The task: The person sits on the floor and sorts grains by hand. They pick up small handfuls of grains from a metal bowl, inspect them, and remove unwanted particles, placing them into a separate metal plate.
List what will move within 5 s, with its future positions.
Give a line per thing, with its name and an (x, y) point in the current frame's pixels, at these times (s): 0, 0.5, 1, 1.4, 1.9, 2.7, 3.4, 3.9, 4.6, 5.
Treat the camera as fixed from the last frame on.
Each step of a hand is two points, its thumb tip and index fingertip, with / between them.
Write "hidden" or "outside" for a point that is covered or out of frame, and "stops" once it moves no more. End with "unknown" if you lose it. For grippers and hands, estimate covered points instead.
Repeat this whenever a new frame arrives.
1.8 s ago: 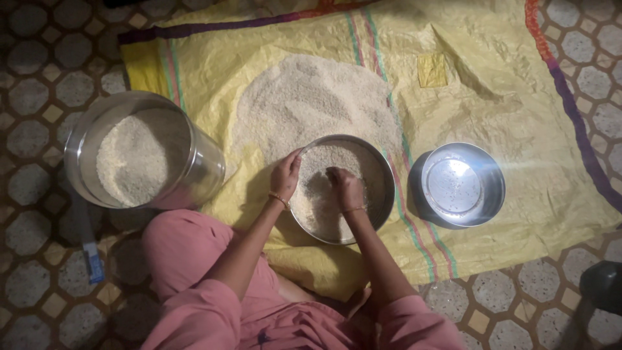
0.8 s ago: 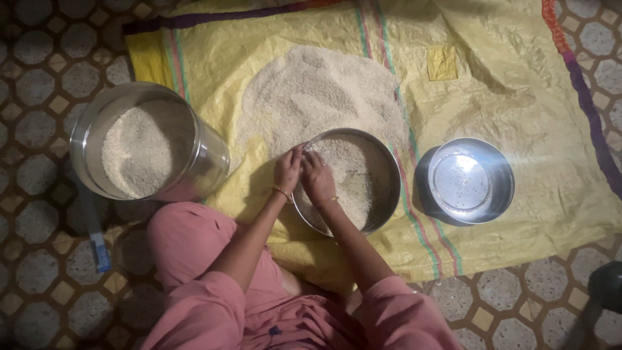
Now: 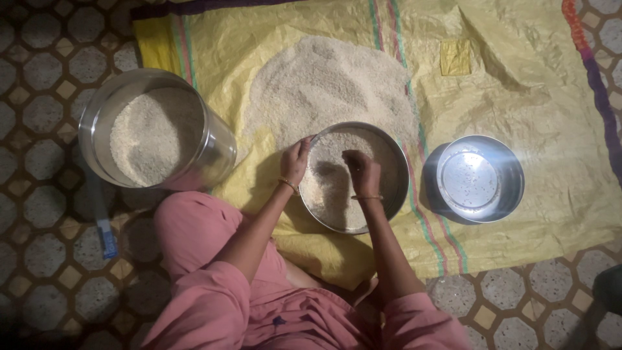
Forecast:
left hand: (308, 139)/(311, 137) (317, 146)/(322, 133) (302, 144)/(312, 123) (301, 145)/(314, 124) (305, 145)/(316, 124) (308, 141)/(317, 124) (308, 141)/(318, 126) stops
right hand: (349, 157)/(345, 151) (363, 169)/(366, 161) (340, 170)/(339, 165) (333, 167)/(334, 166) (349, 159)/(346, 156) (343, 165)/(339, 165) (336, 144)/(333, 143) (354, 170)/(350, 171) (457, 170)/(457, 168) (374, 186)/(383, 175)

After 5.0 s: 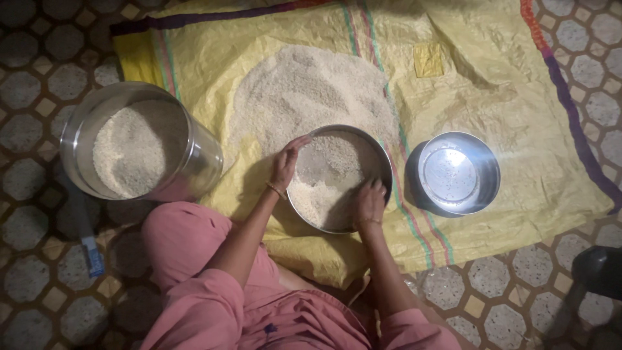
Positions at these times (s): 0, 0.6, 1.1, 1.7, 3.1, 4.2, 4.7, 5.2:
right hand: (360, 189)/(367, 177) (338, 191)/(336, 182) (356, 176)/(352, 171) (339, 183)/(337, 173) (346, 161)/(341, 152) (317, 158)/(317, 155) (315, 157)/(316, 156) (383, 152)/(386, 152)

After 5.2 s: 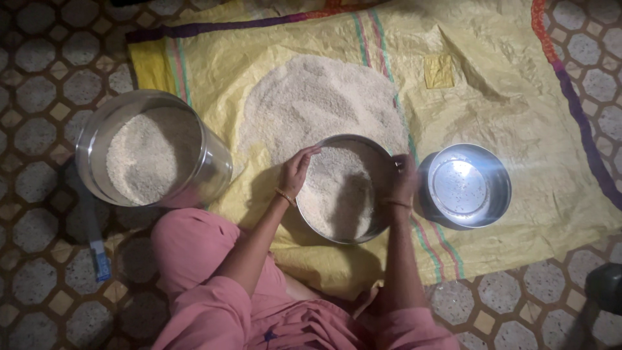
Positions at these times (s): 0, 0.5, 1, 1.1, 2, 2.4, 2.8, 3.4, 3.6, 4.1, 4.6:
right hand: (391, 163)/(394, 163) (404, 165)/(402, 160) (346, 165)/(341, 156) (349, 160)/(348, 147) (353, 178)/(349, 169) (345, 168)/(342, 163) (332, 156)/(333, 155) (364, 165)/(366, 163) (416, 171)/(418, 169) (379, 172)/(383, 169) (352, 163)/(359, 150)

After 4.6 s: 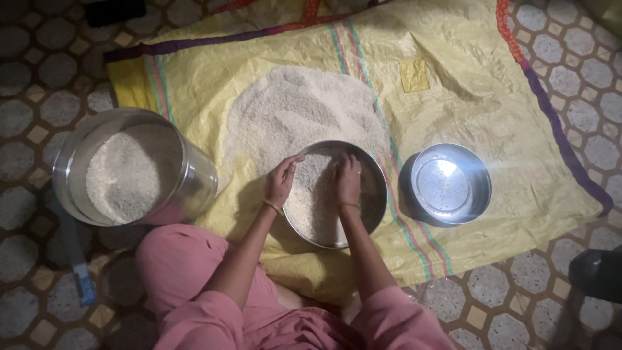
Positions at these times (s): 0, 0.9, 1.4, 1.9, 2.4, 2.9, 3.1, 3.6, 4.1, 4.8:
left hand: (294, 164)/(300, 157) (294, 164)/(300, 157) (294, 163)/(299, 155) (294, 164)/(299, 156) (301, 169)/(303, 157) (298, 168)/(298, 155) (297, 173)/(297, 160) (292, 178)/(285, 168) (299, 177)/(294, 161) (288, 171)/(290, 177)
right hand: (336, 169)/(341, 156) (326, 203)/(323, 199) (318, 177)/(317, 175) (319, 176)/(319, 175) (321, 181)/(325, 178) (456, 173)/(458, 170) (462, 172)/(472, 169) (383, 194)/(392, 201) (392, 185)/(386, 187) (386, 188)/(382, 185)

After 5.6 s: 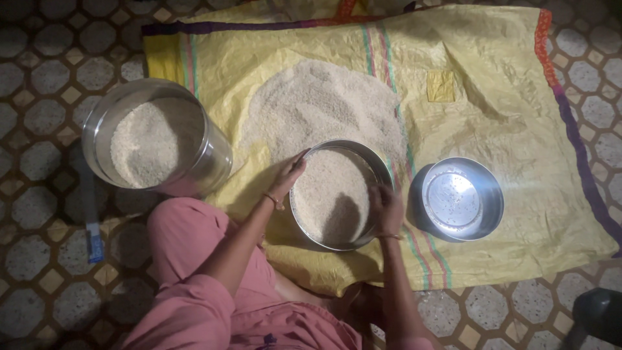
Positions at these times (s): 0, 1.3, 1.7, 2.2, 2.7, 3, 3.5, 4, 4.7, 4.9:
right hand: (371, 191)/(371, 187) (368, 177)/(370, 169) (340, 169)/(349, 152) (353, 179)/(359, 166) (311, 199)/(309, 194) (341, 182)/(339, 177) (319, 174)/(321, 172) (331, 179)/(333, 178) (325, 174)/(329, 175) (316, 166)/(320, 161)

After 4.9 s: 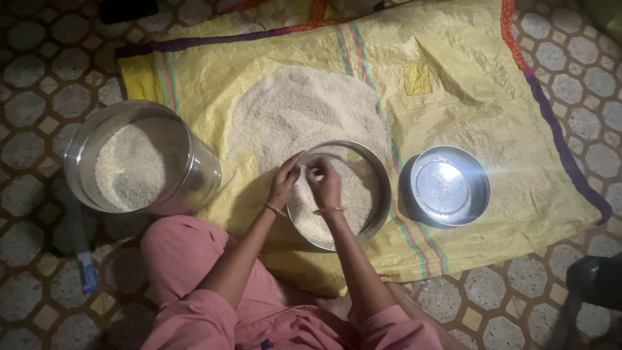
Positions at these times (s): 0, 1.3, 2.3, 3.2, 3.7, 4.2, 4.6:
right hand: (305, 171)/(308, 166) (363, 173)/(364, 167) (343, 170)/(346, 166) (343, 163)/(346, 163) (340, 160)/(344, 161) (332, 161)/(332, 163) (395, 172)/(395, 171)

